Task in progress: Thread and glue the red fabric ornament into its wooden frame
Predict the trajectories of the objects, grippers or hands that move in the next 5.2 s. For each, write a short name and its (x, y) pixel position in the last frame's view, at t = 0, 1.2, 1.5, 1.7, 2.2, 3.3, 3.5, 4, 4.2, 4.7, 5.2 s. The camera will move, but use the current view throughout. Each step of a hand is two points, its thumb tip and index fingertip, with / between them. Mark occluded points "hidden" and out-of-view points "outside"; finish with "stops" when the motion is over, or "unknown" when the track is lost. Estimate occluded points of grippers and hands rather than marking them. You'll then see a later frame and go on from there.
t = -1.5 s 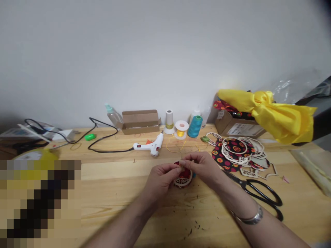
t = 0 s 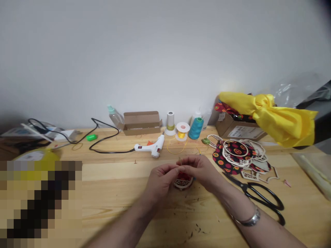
left hand: (183, 169)/(185, 171) (182, 176)/(186, 175) (183, 170)/(183, 164) (182, 170)/(185, 168) (180, 169)/(182, 171) (177, 168)/(181, 167) (177, 169)/(181, 162) (183, 172)/(187, 170) (183, 171)/(186, 170) (184, 173)/(186, 176) (184, 171)/(185, 175)
right hand: (178, 168)/(177, 166) (181, 162)/(186, 166) (181, 166)/(183, 170) (180, 167)/(182, 170) (179, 166)/(179, 169) (181, 167)/(185, 169) (182, 167)/(183, 169) (182, 169)/(183, 171) (181, 169)/(182, 170) (181, 173)/(184, 172) (181, 170)/(181, 169)

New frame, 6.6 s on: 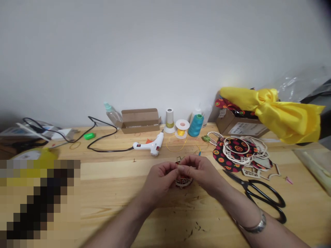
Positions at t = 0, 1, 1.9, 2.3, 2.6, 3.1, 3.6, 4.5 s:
left hand: (184, 169)/(183, 173) (183, 169)/(182, 174) (182, 170)/(182, 173) (182, 174)/(187, 176) (177, 169)/(179, 173) (183, 171)/(189, 164) (180, 169)/(185, 170) (182, 169)/(182, 171)
right hand: (178, 167)/(181, 168) (179, 168)/(184, 168) (185, 163)/(187, 165) (182, 163)/(188, 164) (183, 162)/(189, 164) (182, 167)/(184, 169) (180, 167)/(184, 168) (179, 171)/(180, 167)

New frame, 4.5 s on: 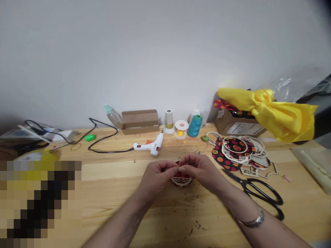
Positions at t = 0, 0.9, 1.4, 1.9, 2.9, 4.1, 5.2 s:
red fabric ornament in round wooden frame: (182, 176) (181, 168) (182, 176) (181, 177) (181, 174) (183, 178) (181, 175)
left hand: (181, 168)/(182, 170) (175, 163)/(175, 163) (184, 169)/(186, 170) (182, 168)/(185, 172) (179, 163)/(180, 167) (185, 171)/(186, 166) (177, 165)/(178, 165)
right hand: (178, 170)/(180, 167) (176, 183)/(175, 186) (179, 164)/(182, 166) (180, 159)/(177, 168) (185, 160)/(187, 166) (180, 166)/(183, 170) (184, 164)/(184, 171)

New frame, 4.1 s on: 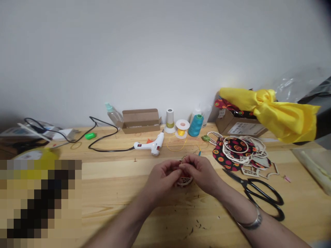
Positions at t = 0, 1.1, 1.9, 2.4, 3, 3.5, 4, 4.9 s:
red fabric ornament in round wooden frame: (184, 177) (183, 174) (184, 167) (184, 175) stops
left hand: (187, 170)/(187, 165) (179, 164)/(179, 165) (177, 163)/(177, 163) (183, 166)/(184, 170) (184, 169)/(186, 173) (184, 169)/(186, 174) (184, 168)/(187, 174) (182, 167)/(184, 172)
right hand: (181, 165)/(184, 169) (185, 163)/(185, 170) (179, 181)/(176, 177) (182, 162)/(180, 163) (190, 153)/(190, 166) (181, 161)/(178, 165) (178, 167)/(177, 163) (184, 165)/(183, 167)

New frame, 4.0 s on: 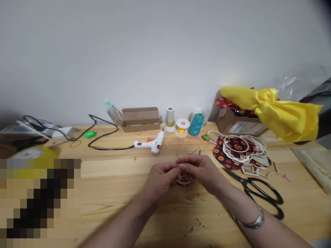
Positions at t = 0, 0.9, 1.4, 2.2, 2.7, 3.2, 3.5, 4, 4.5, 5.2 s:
red fabric ornament in round wooden frame: (185, 176) (186, 173) (186, 172) (185, 173) (186, 176) (185, 175) (185, 176) (185, 177) (184, 174) (183, 165)
left hand: (184, 167)/(187, 173) (183, 166)/(184, 171) (183, 167)/(184, 170) (180, 171)/(184, 169) (187, 173)/(191, 163) (183, 166)/(184, 170) (182, 167)/(182, 171) (182, 169)/(182, 172) (179, 164)/(178, 166) (180, 163)/(182, 164)
right hand: (179, 166)/(177, 162) (184, 164)/(183, 166) (187, 159)/(186, 164) (184, 158)/(187, 163) (185, 163)/(185, 167) (183, 164)/(183, 168) (181, 165)/(184, 167) (181, 164)/(185, 167) (184, 165)/(179, 169) (180, 177)/(177, 176)

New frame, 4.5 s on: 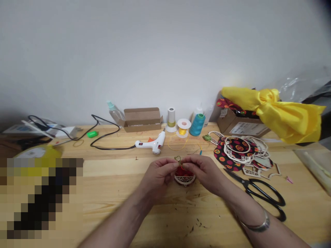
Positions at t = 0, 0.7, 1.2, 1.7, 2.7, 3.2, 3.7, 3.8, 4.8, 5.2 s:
red fabric ornament in round wooden frame: (185, 174) (184, 165) (183, 173) (185, 176) (186, 174) (186, 176) (185, 174) stops
left hand: (180, 164)/(179, 166) (181, 163)/(183, 164) (180, 163)/(182, 165) (183, 165)/(185, 167) (187, 169)/(190, 171) (186, 167)/(188, 170) (185, 166)/(186, 171) (185, 167)/(187, 171) (185, 167)/(187, 171) (184, 164)/(183, 166)
right hand: (184, 165)/(180, 169) (180, 177)/(178, 176) (185, 163)/(183, 161) (180, 167)/(180, 164) (185, 161)/(188, 167) (182, 164)/(183, 165) (184, 162)/(184, 171) (182, 163)/(183, 170) (183, 163)/(186, 169) (186, 161)/(189, 166)

